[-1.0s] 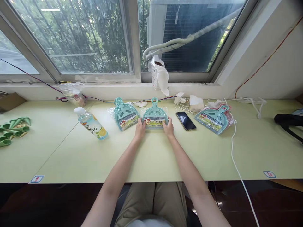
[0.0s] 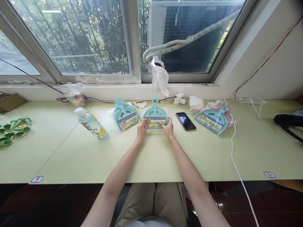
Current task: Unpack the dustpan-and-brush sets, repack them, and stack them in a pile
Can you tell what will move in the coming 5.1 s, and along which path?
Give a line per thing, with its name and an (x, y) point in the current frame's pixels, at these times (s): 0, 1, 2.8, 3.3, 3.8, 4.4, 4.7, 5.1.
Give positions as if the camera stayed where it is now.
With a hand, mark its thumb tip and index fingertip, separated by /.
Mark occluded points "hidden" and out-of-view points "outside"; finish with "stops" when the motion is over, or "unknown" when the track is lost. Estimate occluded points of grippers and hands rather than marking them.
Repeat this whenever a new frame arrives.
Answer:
packaged teal dustpan-and-brush set: (155, 117) (156, 116) (153, 117) (155, 118) (179, 109) (213, 118) stops
left hand: (144, 125)/(149, 122) (151, 125)/(151, 124) (144, 122)/(141, 116) (146, 122)/(145, 118) (147, 121)/(147, 117) (150, 123)/(151, 122) stops
right hand: (161, 122)/(166, 117) (161, 122)/(167, 117) (163, 122)/(163, 118) (163, 123)/(165, 118) (187, 118)/(191, 114) (219, 127)/(225, 125) (220, 127)/(226, 126) (211, 126)/(207, 124)

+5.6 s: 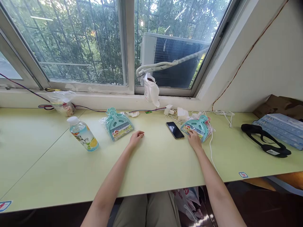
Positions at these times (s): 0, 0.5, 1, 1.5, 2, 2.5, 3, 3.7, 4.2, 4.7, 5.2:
right hand: (190, 135)/(187, 131) (189, 129)/(189, 128) (187, 129)/(187, 128) (185, 129)/(185, 128) (186, 130)/(184, 127) (186, 130)/(184, 125) (186, 130)/(184, 126) (188, 130)/(185, 126) (193, 128)/(195, 125) (191, 127)/(191, 125) (185, 129)/(184, 126)

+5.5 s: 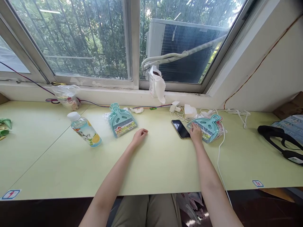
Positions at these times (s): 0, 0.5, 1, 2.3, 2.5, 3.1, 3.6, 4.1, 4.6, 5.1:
teal dustpan: (122, 121) (122, 121) (122, 121) (122, 121) (122, 121) (122, 121) (121, 122) (144, 131) (148, 128) (146, 124)
small teal hand brush: (121, 118) (121, 118) (121, 118) (121, 118) (121, 118) (121, 118) (120, 119) (144, 128) (147, 124) (145, 121)
colorful paper label card: (125, 127) (125, 127) (125, 127) (125, 127) (125, 127) (125, 127) (125, 129) (145, 136) (148, 133) (147, 129)
clear plastic bag: (122, 122) (122, 122) (122, 122) (122, 122) (122, 122) (122, 122) (121, 123) (144, 132) (148, 129) (146, 126)
left hand: (146, 133)/(148, 133) (145, 134)/(148, 133) (145, 134)/(148, 133) (146, 133)/(148, 133) (146, 133)/(148, 133) (138, 130)/(142, 129) (128, 127)/(132, 127) (134, 128)/(138, 127) (142, 129)/(142, 125) (140, 128)/(138, 122)
right hand: (192, 128)/(192, 123) (191, 129)/(193, 124) (193, 129)/(195, 122) (195, 129)/(194, 123) (197, 130)/(197, 124) (147, 134)/(143, 130) (135, 126)/(135, 125) (155, 130)/(154, 128) (162, 128)/(161, 125) (147, 135)/(145, 135)

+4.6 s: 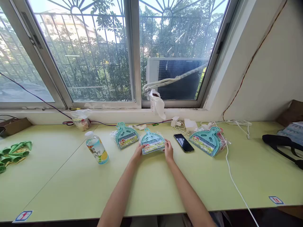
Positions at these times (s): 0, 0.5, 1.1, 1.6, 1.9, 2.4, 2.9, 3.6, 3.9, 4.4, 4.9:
teal dustpan: (152, 143) (150, 139) (150, 140) (153, 142) (151, 144) (152, 145) (154, 149) (156, 150) (164, 143) stops
small teal hand brush: (151, 139) (149, 137) (148, 137) (150, 139) (149, 142) (150, 143) (151, 149) (153, 150) (161, 141) stops
colorful paper label card: (153, 148) (152, 144) (153, 144) (156, 145) (155, 146) (156, 146) (158, 148) (159, 147) (168, 141) stops
clear plastic bag: (152, 144) (150, 141) (151, 144) (153, 143) (151, 144) (150, 145) (147, 149) (143, 149) (129, 141) (126, 143) (121, 149)
left hand: (147, 144)/(146, 140) (145, 143)/(143, 138) (145, 146)/(142, 137) (142, 140)/(146, 141) (138, 139)/(139, 137) (137, 138)/(137, 136) (142, 142)/(142, 142) (141, 141)/(142, 142) (124, 139)/(127, 140) (135, 141)/(134, 136) (136, 146)/(141, 147)
right hand: (165, 142)/(165, 139) (152, 149)/(149, 149) (159, 143)/(163, 142) (159, 143)/(161, 142) (159, 143)/(160, 142) (160, 143)/(161, 141) (161, 144)/(160, 141) (161, 143)/(161, 140) (172, 139)/(173, 136) stops

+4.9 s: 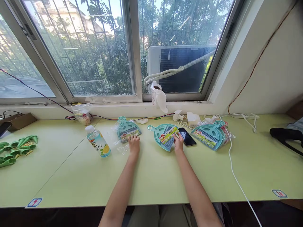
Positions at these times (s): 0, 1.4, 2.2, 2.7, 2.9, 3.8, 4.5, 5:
teal dustpan: (165, 136) (152, 139) (157, 140) (147, 138) (152, 148) (146, 149) (149, 148) (148, 147)
small teal hand brush: (163, 134) (151, 137) (160, 134) (171, 137) (175, 137) (169, 147) (171, 146) (162, 145)
colorful paper label card: (169, 134) (170, 141) (174, 148) (174, 148) (174, 148) hidden hidden hidden
left hand: (137, 140)/(142, 141) (145, 135)/(147, 137) (156, 143)/(155, 140) (136, 131)/(139, 134) (147, 137)/(148, 140) (141, 138)/(142, 139) (144, 139)/(144, 139) (147, 137)/(148, 139)
right hand: (173, 134)/(175, 131) (171, 136)/(167, 131) (159, 140)/(158, 138) (174, 132)/(173, 133) (179, 131)/(179, 133) (173, 139)/(173, 140) (175, 140)/(174, 140) (165, 137)/(166, 136)

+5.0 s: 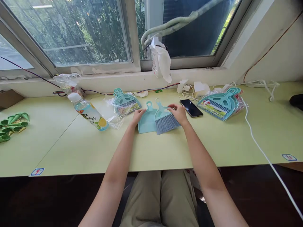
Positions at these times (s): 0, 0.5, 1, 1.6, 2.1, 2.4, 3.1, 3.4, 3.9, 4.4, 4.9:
teal dustpan: (148, 120) (161, 125) (161, 126) (161, 126) (159, 121) (151, 112) (150, 112) (150, 112) (152, 113) stops
small teal hand brush: (164, 117) (160, 121) (160, 122) (161, 123) (158, 117) (149, 109) (149, 109) (149, 110) (150, 111) (152, 110) (152, 110)
colorful paper label card: hidden hidden hidden hidden hidden (170, 114) (170, 115) (171, 120) (161, 118) (157, 117) (157, 116)
left hand: (147, 110)/(148, 112) (158, 118)/(158, 113) (159, 117)/(158, 118) (159, 117)/(160, 117) (154, 117)/(154, 114) (147, 111)/(145, 108) (148, 112)/(144, 107) (148, 112)/(144, 108) (148, 112)/(146, 109) (151, 114)/(148, 109) (152, 117)/(149, 109)
right hand: (168, 108)/(168, 108) (162, 114)/(164, 111) (159, 115)/(160, 115) (160, 116)/(161, 115) (171, 112)/(169, 110) (169, 117)/(171, 111) (169, 120)/(170, 111) (169, 113)/(169, 116) (165, 111)/(165, 112) (162, 114)/(163, 113) (164, 113)/(164, 109)

